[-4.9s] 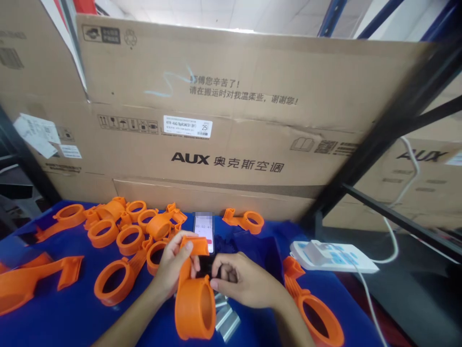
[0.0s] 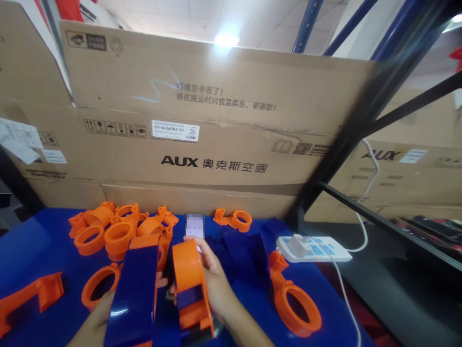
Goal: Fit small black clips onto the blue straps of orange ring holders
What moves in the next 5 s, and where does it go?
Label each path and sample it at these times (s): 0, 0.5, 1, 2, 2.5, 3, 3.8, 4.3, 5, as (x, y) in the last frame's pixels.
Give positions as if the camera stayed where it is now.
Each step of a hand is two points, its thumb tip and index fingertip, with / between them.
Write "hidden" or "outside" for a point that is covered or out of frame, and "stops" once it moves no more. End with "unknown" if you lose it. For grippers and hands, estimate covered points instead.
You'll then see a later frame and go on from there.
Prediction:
orange ring holder with strap: (191, 284) (217, 264) (220, 260) (189, 225) (195, 277) (178, 270) (174, 269) (165, 270) (180, 280)
orange ring holder with strap: hidden (104, 321) (90, 293) (87, 291) stops
blue strap: (190, 298) (210, 272) (213, 269) (203, 259) (198, 255) (184, 266) (185, 260) (192, 272) (245, 240)
black roller clip: hidden (220, 310) (221, 305) (224, 228) (187, 239) (174, 251) (175, 242) (180, 245) (185, 249)
metal blade: hidden hidden hidden hidden hidden (175, 242) (177, 235) (181, 238) (186, 242)
right hand: (186, 259)/(187, 238) (213, 237)/(211, 225) (216, 235)/(215, 221) (211, 247)/(223, 214) (198, 247)/(196, 248) (192, 262)/(185, 257) (191, 253)/(182, 258) (198, 247)/(203, 263) (238, 235)/(237, 229)

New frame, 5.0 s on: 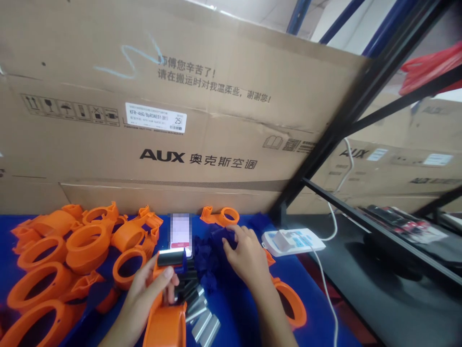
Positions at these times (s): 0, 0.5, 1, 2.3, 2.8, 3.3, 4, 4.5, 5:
orange ring holder with strap: (165, 308) (164, 308) (168, 309) (168, 312) (165, 312) (163, 318) (154, 314) (164, 320) (126, 310)
blue strap: (235, 241) (235, 256) (235, 256) (235, 256) (235, 256) (235, 256) hidden hidden hidden
black roller clip: (170, 259) (169, 257) (171, 265) (162, 259) (162, 258) (167, 266) (159, 256) (171, 268) (193, 264)
metal blade: (171, 251) (168, 251) (169, 258) hidden hidden (166, 259) (159, 249) (167, 258) (134, 238)
left hand: (172, 265)/(174, 274) (168, 258)/(170, 262) unknown
right hand: (228, 236)/(226, 229) (180, 281)/(189, 280) (186, 273)/(186, 276) (183, 273)/(173, 248) (183, 273)/(174, 249) (183, 274)/(177, 248) (215, 249)/(208, 247) (182, 273)/(174, 259) (202, 264)/(197, 259)

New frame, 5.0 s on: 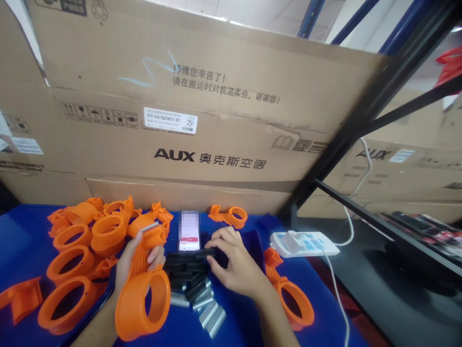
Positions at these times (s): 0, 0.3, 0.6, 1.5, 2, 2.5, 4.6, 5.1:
orange ring holder with strap: (143, 287) (151, 295) (163, 293) (150, 297) (160, 297) (169, 274) (51, 342) (51, 342)
orange ring holder with strap: (68, 304) (68, 304) (68, 304) (68, 304) (68, 304) (68, 304) hidden (152, 290)
metal blade: (150, 227) (160, 232) (172, 238) (230, 229) (207, 298) hidden hidden hidden
left hand: (144, 229)/(148, 252) (156, 234)/(158, 264) (172, 243)/(170, 261) (150, 243)/(160, 250) (159, 241)/(163, 252) (136, 239)/(160, 239) unknown
right hand: (210, 255)/(206, 250) (205, 283)/(198, 275) (200, 267)/(197, 264) (225, 230)/(226, 236) (212, 298)/(207, 302) (172, 340)/(172, 256) (167, 272)/(157, 273) (169, 263)/(169, 252)

